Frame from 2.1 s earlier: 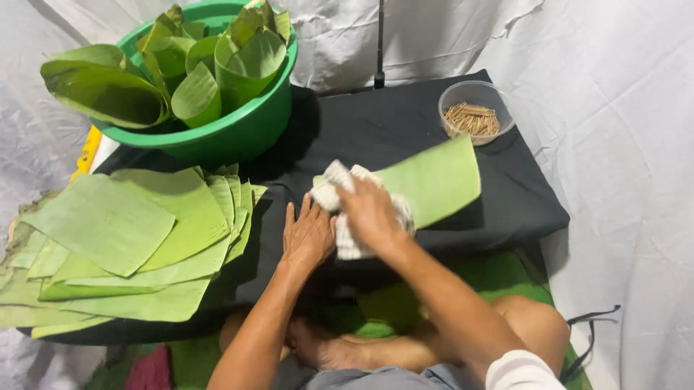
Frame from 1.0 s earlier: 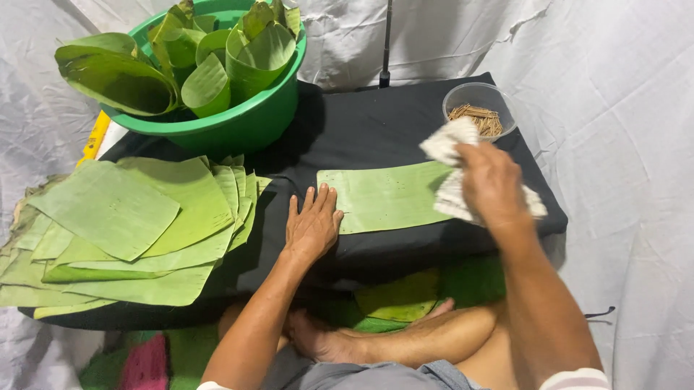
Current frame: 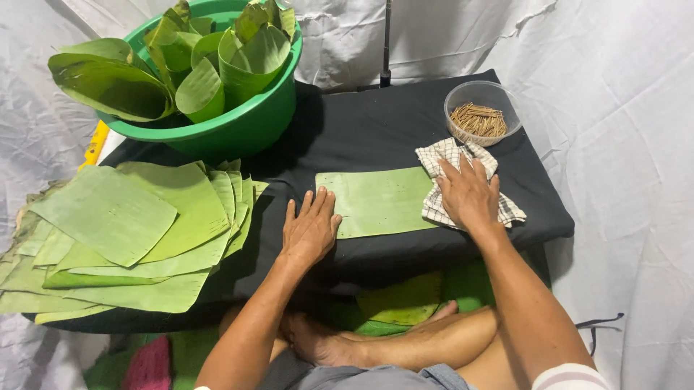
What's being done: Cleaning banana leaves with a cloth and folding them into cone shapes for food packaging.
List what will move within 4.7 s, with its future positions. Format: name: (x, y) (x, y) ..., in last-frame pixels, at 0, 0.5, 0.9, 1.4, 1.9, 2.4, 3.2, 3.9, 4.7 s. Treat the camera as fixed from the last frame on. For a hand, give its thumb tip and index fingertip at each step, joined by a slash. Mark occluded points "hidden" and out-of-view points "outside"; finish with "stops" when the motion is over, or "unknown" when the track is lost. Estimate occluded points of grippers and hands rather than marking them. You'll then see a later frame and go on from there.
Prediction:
white checkered cloth: (464, 186) (493, 185) (525, 195) (533, 193) (533, 193) (512, 190) (362, 196) (439, 179) (447, 180)
rectangular banana leaf piece: (399, 199) (398, 196) (399, 203) (397, 202) (392, 168) (388, 186) (395, 191) (385, 193) (385, 193)
left hand: (337, 216)/(329, 194) (341, 204)/(330, 189) (340, 209)/(338, 172) (326, 179)/(328, 177) (323, 197)/(318, 200) (322, 218)/(326, 223) (327, 219)/(319, 197) stops
right hand: (442, 178)/(443, 163) (476, 181)/(468, 168) (504, 173)/(494, 161) (455, 175)/(448, 167) (460, 195)/(461, 188) (518, 185)/(520, 167) (337, 203)/(341, 180) (430, 163)/(423, 155) (427, 175)/(428, 159)

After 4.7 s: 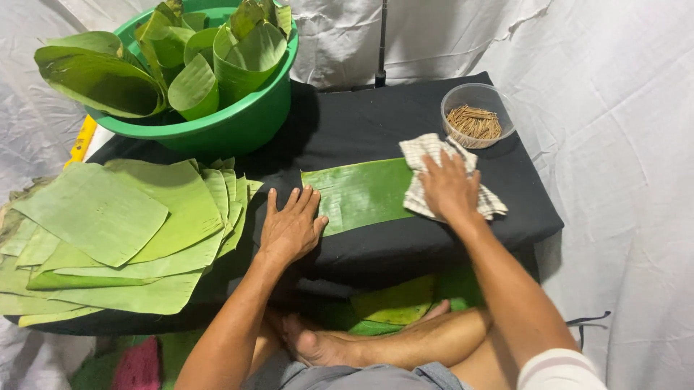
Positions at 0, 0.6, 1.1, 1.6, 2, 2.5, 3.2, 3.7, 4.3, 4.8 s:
white checkered cloth: (447, 179) (488, 198) (488, 198) (488, 198) (488, 198) (488, 189) (370, 202) (420, 164) (500, 149) (356, 182)
rectangular banana leaf piece: (383, 192) (381, 193) (371, 153) (410, 126) (384, 176) (375, 183) (376, 192) (373, 200) (379, 173) (408, 172)
left hand: (324, 216)/(315, 193) (325, 219)/(316, 195) (332, 212)/(321, 176) (352, 225)/(336, 179) (365, 242)/(383, 202) (321, 226)/(342, 219) (324, 238)/(351, 235) (329, 238)/(353, 235) (319, 191)/(318, 172) (324, 191)/(322, 178)
right hand: (424, 174)/(426, 158) (387, 191)/(384, 154) (405, 141)/(405, 134) (443, 129)/(447, 120) (405, 182)/(420, 163) (455, 191)/(474, 164) (366, 188)/(356, 185) (393, 165)/(395, 148) (499, 137)/(496, 118) (326, 175)/(318, 146)

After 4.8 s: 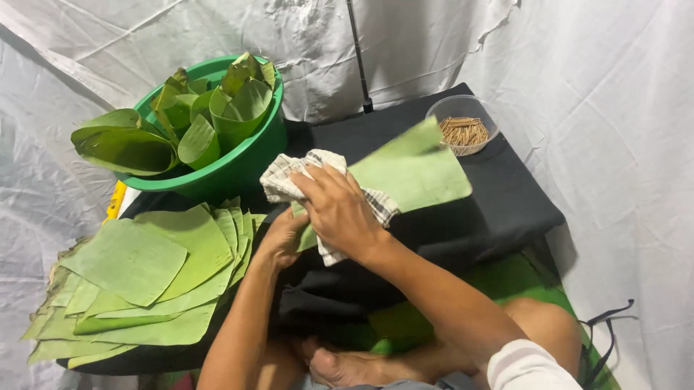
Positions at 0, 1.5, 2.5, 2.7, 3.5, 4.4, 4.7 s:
white checkered cloth: (323, 203) (472, 198) stops
rectangular banana leaf piece: (385, 186) (365, 184) (381, 206) (378, 210) (358, 222) (379, 224) (382, 221)
left hand: (312, 215)/(310, 203) (296, 208)/(297, 196) (342, 211)/(342, 195) (363, 221)/(362, 206) (349, 199)/(356, 190) (362, 199)/(362, 194) (363, 198)/(364, 193)
right hand: (303, 199)/(291, 174) (451, 159)/(463, 150) (437, 175)/(428, 167) (433, 177)/(427, 172) (403, 223)/(382, 223) (426, 233)/(432, 194) (454, 224)/(444, 229)

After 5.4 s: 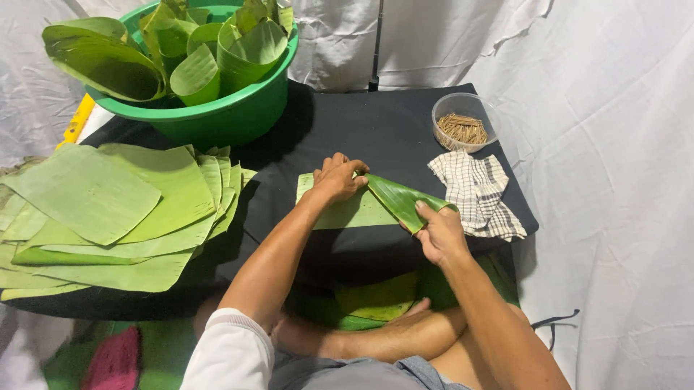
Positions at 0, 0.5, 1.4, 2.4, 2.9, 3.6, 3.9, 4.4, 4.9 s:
rectangular banana leaf piece: (382, 200) (371, 203) (402, 272) (393, 174) (378, 189) (384, 201) (380, 201) (373, 203) (359, 202)
left hand: (366, 178)/(367, 171) (342, 176)/(356, 173) (358, 243)/(394, 239) (382, 205)/(372, 175) (369, 205)/(373, 192) (378, 206)/(382, 170) (370, 210)/(374, 158) (372, 218)/(376, 161) (370, 214)/(369, 161)
right hand: (421, 201)/(422, 198) (414, 224)/(409, 222) (474, 250)/(457, 249) (393, 206)/(372, 196) (401, 210)/(379, 225) (394, 233)/(378, 238) (395, 232)/(379, 246) (375, 244)/(380, 207) (367, 238)/(377, 208)

